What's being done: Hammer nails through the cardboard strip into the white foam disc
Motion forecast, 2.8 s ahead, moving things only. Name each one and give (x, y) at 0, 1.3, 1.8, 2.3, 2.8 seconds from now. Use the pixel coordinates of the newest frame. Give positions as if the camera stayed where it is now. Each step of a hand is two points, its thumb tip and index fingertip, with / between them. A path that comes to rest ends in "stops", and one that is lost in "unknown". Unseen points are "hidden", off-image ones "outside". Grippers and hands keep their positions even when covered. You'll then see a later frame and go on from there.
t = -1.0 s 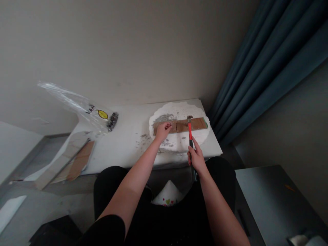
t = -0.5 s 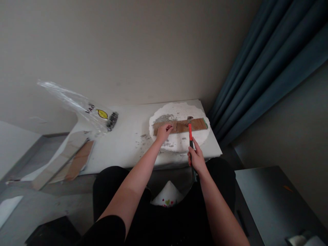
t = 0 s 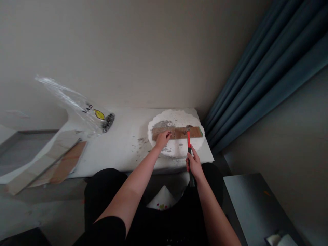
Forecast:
red and black claw hammer: (189, 148) (197, 151) (190, 147) (179, 141) (179, 144)
right hand: (186, 153)/(191, 145) (196, 158)/(198, 147) (189, 154)/(191, 143) (177, 147)/(180, 137) (177, 150)/(179, 140)

